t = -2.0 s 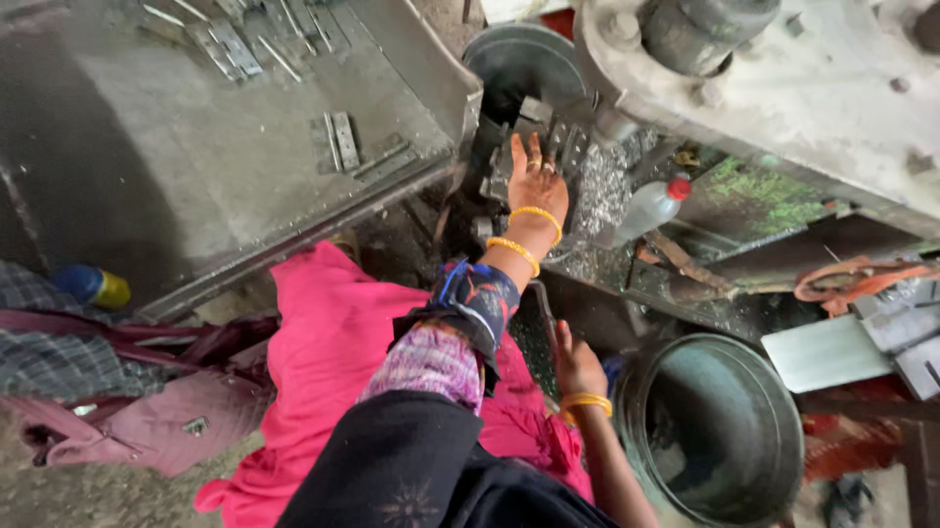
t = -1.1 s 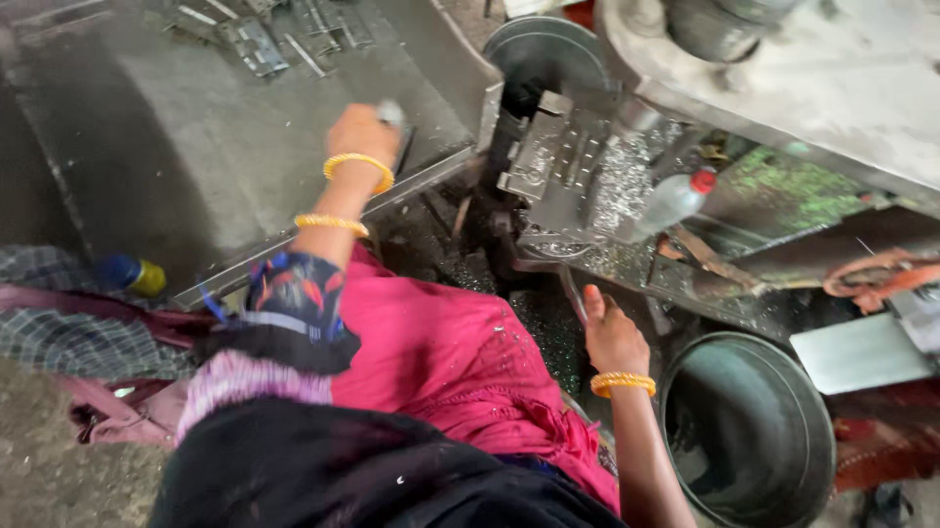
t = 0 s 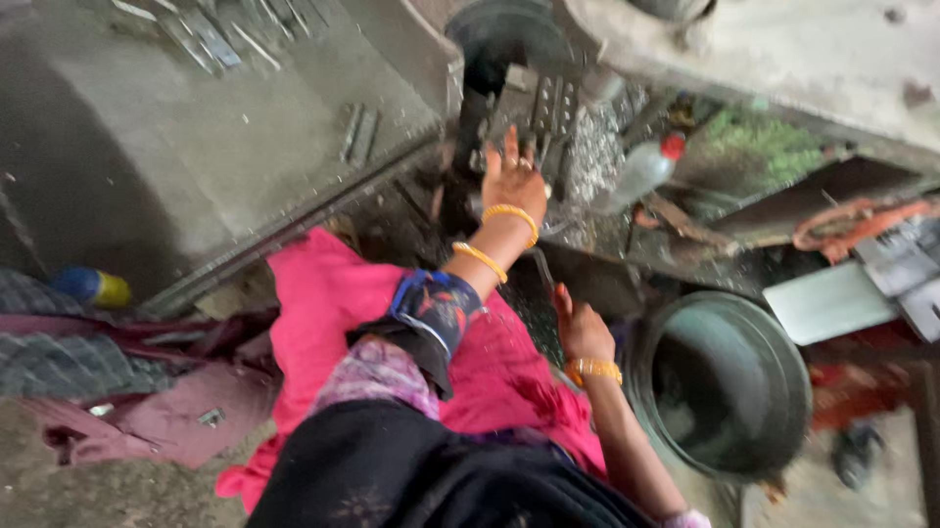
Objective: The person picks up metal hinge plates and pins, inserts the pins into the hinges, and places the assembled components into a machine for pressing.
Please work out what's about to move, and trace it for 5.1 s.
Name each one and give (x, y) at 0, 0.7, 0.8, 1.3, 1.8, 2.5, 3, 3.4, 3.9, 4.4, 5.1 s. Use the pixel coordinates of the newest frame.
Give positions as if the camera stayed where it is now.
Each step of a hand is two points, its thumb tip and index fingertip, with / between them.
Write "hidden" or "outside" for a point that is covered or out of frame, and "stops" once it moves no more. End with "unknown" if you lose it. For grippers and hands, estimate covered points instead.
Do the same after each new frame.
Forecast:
dark steel hinge: (554, 109) (554, 96) (554, 89) hidden hidden hidden hidden hidden hidden hidden hidden
steel hinge with pin: (543, 154) (541, 141) (541, 138) (543, 134) (543, 130) (548, 114) (553, 140) (538, 179) (541, 157) (547, 129) (525, 125)
left hand: (534, 184)/(521, 163) (528, 173)/(527, 156) (527, 175)/(528, 156) (530, 175)/(533, 159) (524, 163)/(524, 148) (536, 151)/(535, 136) (573, 187)/(576, 170) (529, 206)/(534, 181) (530, 190)/(536, 158) (532, 165)/(534, 144) (521, 146)/(516, 131)
right hand: (556, 295)/(565, 327) (558, 284)/(567, 314) (552, 287)/(566, 317) (561, 290)/(568, 312) (568, 273)/(581, 305) (554, 297)/(552, 336) (568, 268)/(561, 295) (571, 263)/(580, 277) (569, 277)/(580, 292) (580, 280)/(592, 311) (556, 301)/(559, 329)

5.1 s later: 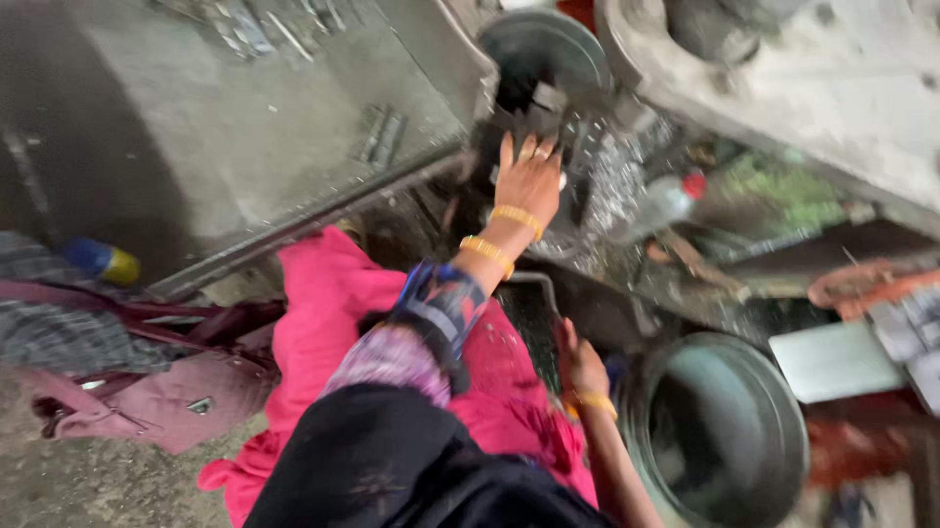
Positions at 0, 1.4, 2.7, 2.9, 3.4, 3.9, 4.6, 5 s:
bent metal press lever: (551, 305) (571, 290) (564, 314) (576, 309) (560, 309) (562, 322) (592, 318) (591, 302)
steel hinge with pin: (380, 138) (558, 215) (579, 182) (582, 174) (590, 152) (600, 163) (599, 173) (579, 192)
left hand: (560, 170)/(556, 155) (579, 252)/(547, 241) (565, 220)/(565, 197) (573, 210)/(573, 186) (572, 195)/(572, 173) (570, 187)/(570, 166) (607, 218)/(598, 214) (569, 219)/(572, 190)
right hand: (572, 328)/(571, 356) (582, 281)/(600, 292) (579, 329)/(577, 361) (602, 310)/(609, 347) (566, 334)/(572, 365) (574, 339)/(570, 373) (610, 311)/(621, 320) (610, 288)/(604, 318)

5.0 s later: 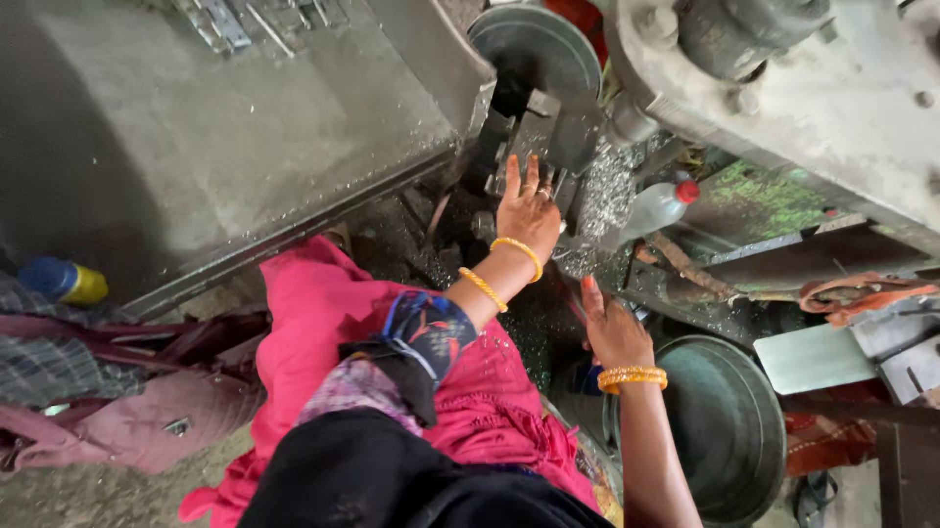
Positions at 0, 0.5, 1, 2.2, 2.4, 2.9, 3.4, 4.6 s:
bent metal press lever: (573, 298) (587, 317) (548, 297) (566, 300) (578, 295) (604, 317) (581, 306) (556, 310)
steel hinge with pin: (560, 188) (575, 184) (565, 159) stops
shiny steel hinge: (217, 23) (217, 23) (217, 23) (217, 23) (217, 23) (217, 23) (262, 42) (352, 122)
open steel hinge with pin: (270, 31) (270, 31) (270, 31) (270, 31) (269, 1) (328, 38) (302, 164) (302, 164)
left hand: (550, 215)/(552, 186) (562, 219)/(551, 202) (554, 194)/(550, 178) (501, 173)/(487, 176) (336, 51)/(327, 45) (368, 85)/(352, 74) (265, 40)/(234, 33) (544, 227)/(556, 210)
right hand: (591, 284)/(585, 313) (601, 307)/(598, 335) (583, 304)/(577, 327) (588, 327)/(606, 319) (615, 303)/(624, 309) (648, 329)/(650, 330) (626, 308)/(633, 315) (552, 337)/(576, 327)

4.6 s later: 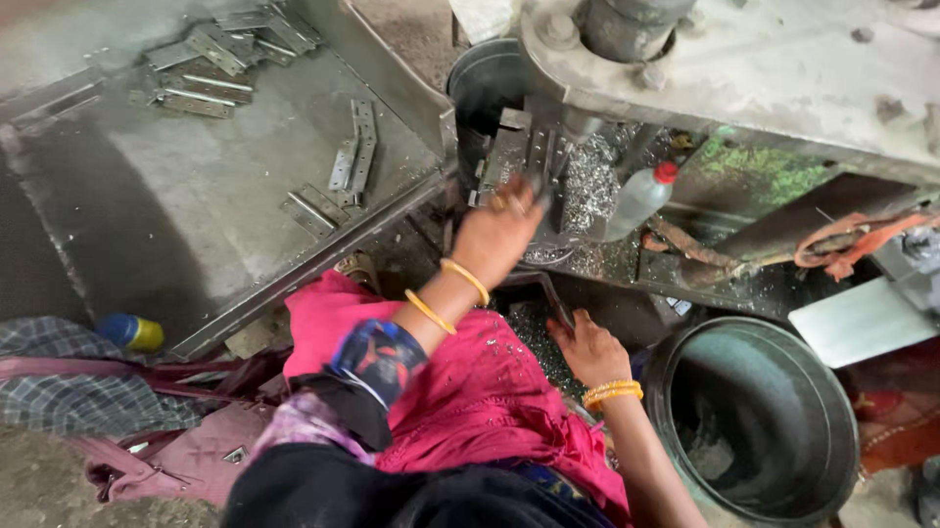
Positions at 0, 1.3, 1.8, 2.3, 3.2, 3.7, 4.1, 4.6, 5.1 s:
bent metal press lever: (555, 301) (548, 280) (550, 286) (557, 303) (551, 302) (554, 271) (564, 286) (557, 291) (554, 292)
steel hinge with pin: (546, 153) (546, 153) (547, 143) (552, 129) hidden hidden hidden hidden hidden
perforated steel hinge: (535, 191) (533, 211) (535, 192) (541, 176) (546, 150) (550, 161) (546, 164) (541, 161) (541, 210)
left hand: (519, 224)/(529, 208) (540, 253)/(531, 216) (537, 221)/(523, 197) (540, 206)/(533, 191) (533, 182)/(532, 162) (536, 189)/(539, 172) (536, 203)/(536, 185) (572, 206)/(572, 198) (531, 244)/(544, 221)
right hand: (554, 326)/(579, 315) (560, 285)/(585, 300) (575, 292)/(588, 299) (585, 304)/(599, 338) (566, 316)/(584, 321) (567, 271)/(591, 305) (570, 309)/(595, 304) (555, 309)/(584, 304) (556, 313)/(583, 310)

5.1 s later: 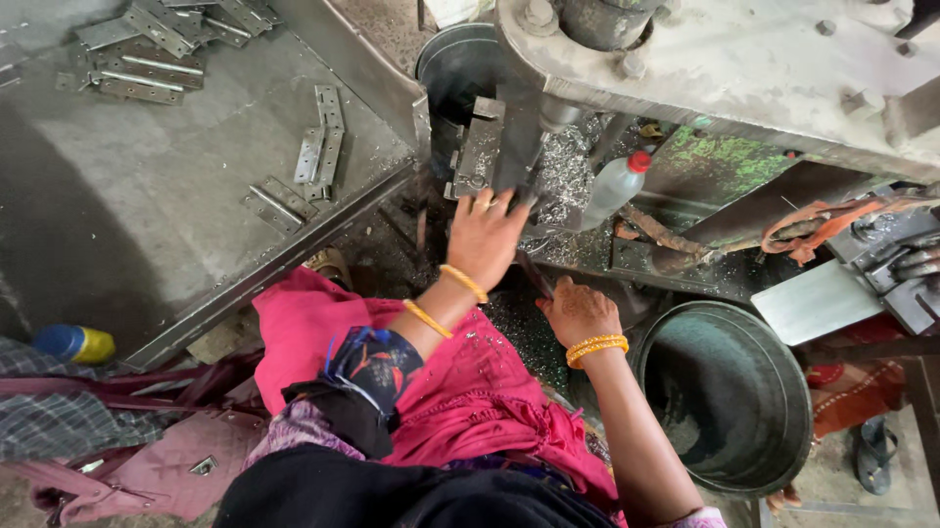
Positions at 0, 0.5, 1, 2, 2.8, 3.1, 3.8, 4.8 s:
perforated steel hinge: (524, 195) (517, 182) (522, 163) (524, 133) (522, 144) (522, 144) (527, 123) hidden
shiny steel hinge: (308, 155) (308, 155) (308, 155) (308, 155) (319, 129) (431, 158) (515, 169) (522, 161)
left hand: (513, 230)/(526, 206) (512, 209)/(507, 208) (517, 194)/(512, 191) (516, 173)/(508, 153) (338, 160)/(319, 146) (428, 181)/(430, 181) (512, 199)/(509, 177) (506, 202)/(504, 186)
right hand: (539, 300)/(566, 296) (543, 300)/(571, 293) (557, 313)/(574, 308) (540, 330)/(561, 332) (557, 267)/(578, 265) (552, 270)/(575, 264) (543, 300)/(552, 309) (552, 305)/(556, 332)

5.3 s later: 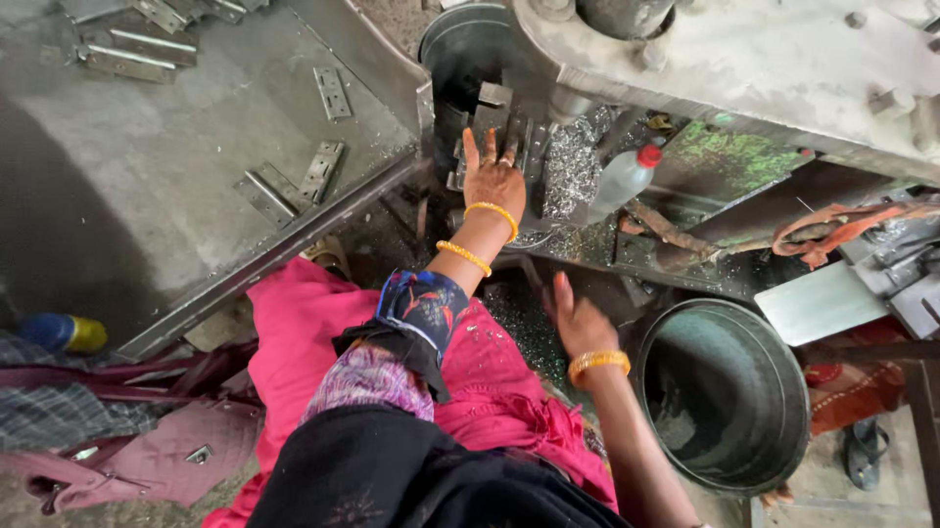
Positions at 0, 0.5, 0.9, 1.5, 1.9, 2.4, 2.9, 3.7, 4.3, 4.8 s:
shiny steel hinge: (524, 144) (524, 123) (523, 165) (518, 189) (507, 164) (507, 151) (517, 150) (522, 137) (513, 137) (513, 137)
left hand: (506, 185)/(505, 175) (514, 156)/(514, 138) (510, 216)/(507, 189) (509, 214)/(506, 202) (504, 193)/(500, 178) (505, 200)/(500, 186) (497, 184)/(497, 163) (505, 175)/(504, 165) (480, 164)/(486, 148) (340, 165)/(341, 158)
right hand: (554, 285)/(566, 315) (543, 309)/(545, 328) (545, 305)/(566, 303) (543, 309)/(567, 305) (530, 322)/(555, 319) (526, 322)/(546, 328) (523, 324)/(543, 329) (528, 320)/(549, 327) (532, 327)/(547, 332) (552, 312)/(576, 302)

